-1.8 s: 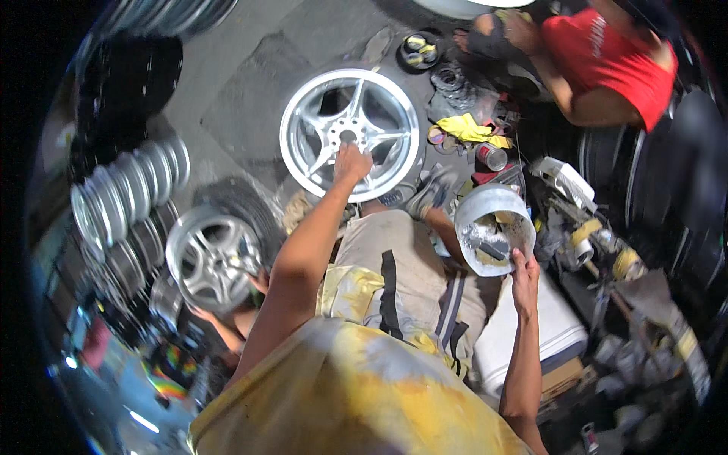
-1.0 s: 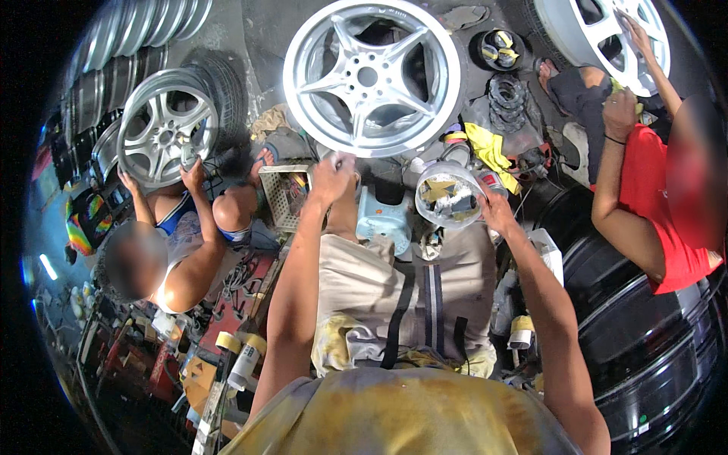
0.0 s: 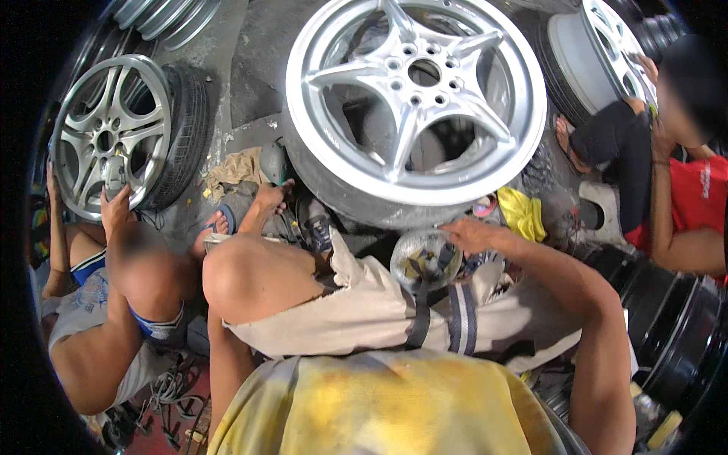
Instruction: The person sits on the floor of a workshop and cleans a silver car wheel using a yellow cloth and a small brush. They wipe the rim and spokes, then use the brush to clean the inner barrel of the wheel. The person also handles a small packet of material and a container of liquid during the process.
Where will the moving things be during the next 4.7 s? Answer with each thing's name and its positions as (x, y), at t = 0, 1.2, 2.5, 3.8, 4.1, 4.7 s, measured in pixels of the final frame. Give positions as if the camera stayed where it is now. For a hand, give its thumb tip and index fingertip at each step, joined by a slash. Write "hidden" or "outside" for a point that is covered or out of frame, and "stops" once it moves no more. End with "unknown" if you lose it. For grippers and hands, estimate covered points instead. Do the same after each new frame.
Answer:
silver five-spoke wheel: (416, 91) (416, 91) (416, 91) (407, 66) (416, 78) (412, 94)
round plastic tub: (425, 260) (440, 257) (441, 241) (474, 210) (446, 229) (368, 245)
green and grey electric sander: (273, 163) (226, 141) (227, 149) stops
left hand: (289, 185)/(288, 192) (231, 160)/(220, 161) (400, 207)/(390, 177) (365, 152)/(372, 144) (410, 182)/(416, 136) (435, 151)/(420, 113)
right hand: (451, 239)/(441, 231) (474, 256)/(463, 253) (470, 226)/(458, 215) (492, 226)/(486, 219) (476, 230)/(468, 224) (393, 241)/(389, 241)

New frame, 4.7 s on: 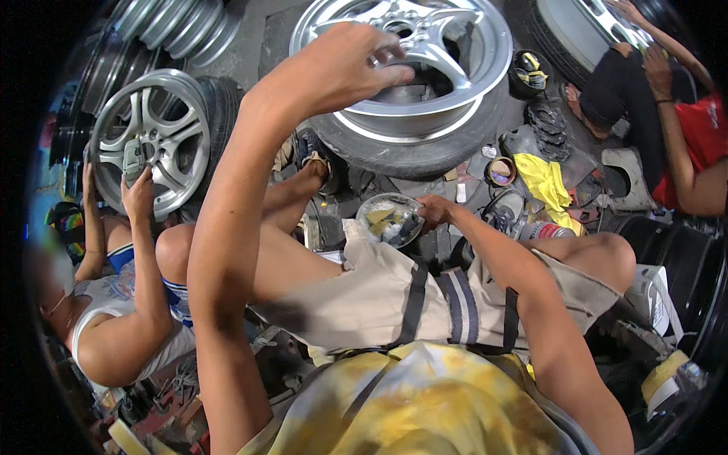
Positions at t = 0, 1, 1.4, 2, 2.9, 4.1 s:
round plastic tub: (389, 221) (356, 217) stops
small yellow sandpaper scrap: (380, 214) (372, 213) (369, 212) (364, 219) hidden hidden
left hand: (402, 77)/(390, 56) (405, 315)/(406, 302) (381, 321)/(385, 310) (388, 324)/(392, 315) (386, 322)/(392, 312) (387, 318)/(388, 310)
right hand: (414, 216)/(410, 217) (371, 214)/(370, 214) (379, 209)/(383, 209) (369, 236)/(372, 234) (360, 223)/(363, 219) (364, 226)/(362, 220)

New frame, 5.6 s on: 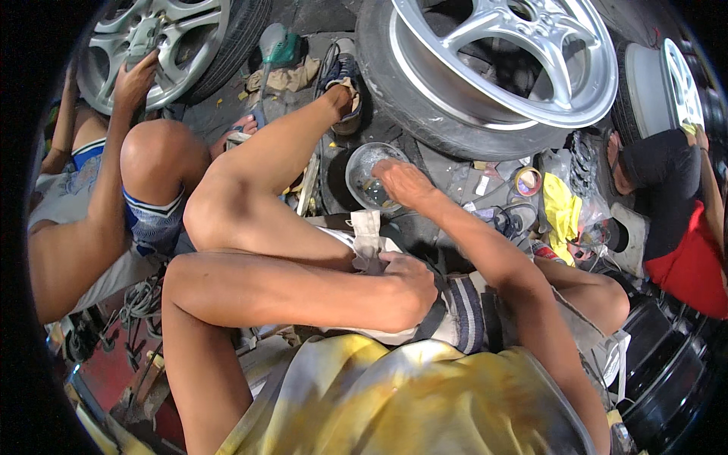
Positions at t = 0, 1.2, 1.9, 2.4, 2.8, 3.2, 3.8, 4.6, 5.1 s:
yellow cloth: (561, 212) (561, 212) (561, 212) (561, 212) (570, 218) (581, 215) (581, 190) (579, 146) (491, 199)
left hand: (392, 313)/(400, 297) (419, 298)/(419, 290) (488, 125)/(475, 85) (484, 77)/(460, 46) (529, 64)/(505, 44) (623, 142)/(603, 124) unknown
right hand: (384, 184)/(381, 180) (390, 198)/(391, 192) (386, 201)/(403, 201) (395, 197)/(413, 204) (540, 193)/(541, 183) (596, 185)/(605, 178) unknown

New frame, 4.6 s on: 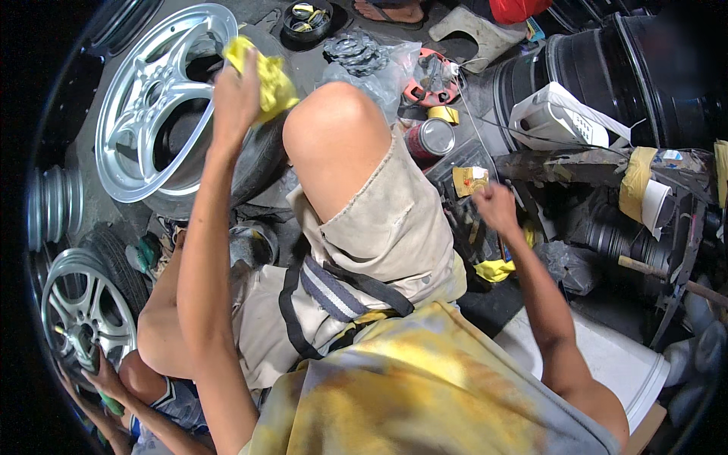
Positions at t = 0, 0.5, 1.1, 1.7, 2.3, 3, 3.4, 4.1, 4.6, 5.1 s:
yellow cloth: (264, 82) (293, 179) stops
yellow sandpaper sheet with putty: (470, 181) (470, 181) (372, 145) (188, 108) (178, 181) (142, 171) (141, 177) (150, 176) (150, 177) (167, 176)
small metal putty knife: hidden hidden hidden (204, 33) (190, 93) (174, 151) (171, 171) (169, 132) (181, 137) (172, 155)
left hand: (254, 50)/(256, 77) (293, 118)/(285, 118) (236, 180)/(226, 182) (187, 214)/(187, 210) (152, 188)/(170, 170) (126, 181)/(144, 166) (126, 186)/(147, 177) (131, 183)/(152, 179) (132, 188)/(150, 178) (148, 186)/(165, 177)
right hand: (476, 195)/(486, 197) (476, 197)/(484, 188) (476, 156)/(476, 147) (198, 68)/(200, 62) (182, 130)/(190, 122) (190, 137)/(176, 135) (190, 157)/(166, 154) (190, 125)/(163, 124) (206, 135)/(173, 133) (196, 149)/(168, 144)

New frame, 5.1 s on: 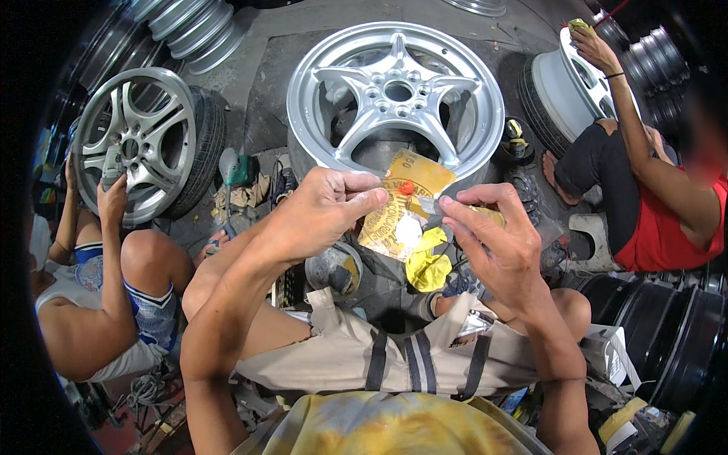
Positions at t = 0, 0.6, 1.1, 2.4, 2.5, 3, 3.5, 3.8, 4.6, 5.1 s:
yellow sandpaper sheet with putty: (404, 204) (400, 203) (392, 198) (394, 205) (396, 205) (392, 198) (390, 198) (395, 216) (398, 222) (395, 208)
small metal putty knife: (438, 207) (448, 203) (446, 205) (439, 212) (445, 203) (447, 207) (445, 213) (440, 219) stops
left hand: (389, 196)/(396, 198) (387, 194)/(394, 196) (379, 189)/(383, 187) (383, 192)/(387, 191) (383, 194)/(386, 191) (378, 189)/(383, 188) (377, 188)/(385, 187) (381, 207)/(388, 205) (384, 208)/(389, 207) (383, 197)/(391, 201)
right hand: (456, 225)/(452, 204) (466, 220)/(465, 204) (462, 225)/(459, 204) (459, 223)/(452, 209) (466, 215)/(461, 202) (462, 221)/(458, 204) (463, 228)/(457, 211) (459, 231)/(451, 215) (451, 237)/(446, 228) (462, 235)/(455, 218)

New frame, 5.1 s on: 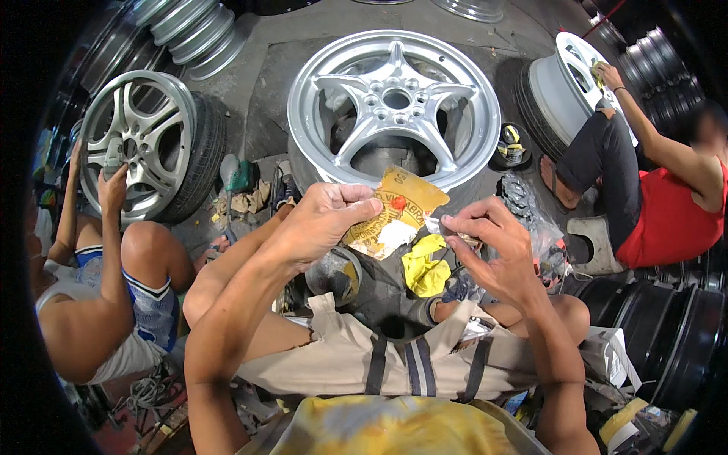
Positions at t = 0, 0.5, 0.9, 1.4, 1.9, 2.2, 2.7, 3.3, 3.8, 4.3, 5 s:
yellow sandpaper sheet with putty: (394, 214) (394, 205) (399, 200) (406, 202) (401, 200) (397, 200) (192, 103) (186, 124) (190, 123) (191, 121) (261, 118)
small metal putty knife: (441, 226) (457, 213) (450, 224) (453, 217) (451, 216) (447, 218) (367, 161) (355, 157) (353, 157) (352, 157) (422, 149)
left hand: (381, 203)/(390, 207) (378, 193)/(388, 195) (381, 188)/(387, 187) (389, 193)/(399, 196) (388, 191)/(396, 194) (382, 188)/(389, 188) (170, 110)/(178, 104) (163, 121)/(171, 112) (167, 121)/(174, 113) (170, 117)/(180, 110) (243, 113)/(254, 110)
right hand: (459, 239)/(452, 222) (473, 225)/(471, 214) (462, 236)/(458, 229) (468, 232)/(466, 214) (471, 230)/(466, 214) (466, 233)/(462, 216) (390, 169)/(380, 155) (375, 164)/(364, 149) (375, 165)/(364, 150) (374, 164)/(361, 150) (441, 159)/(438, 148)

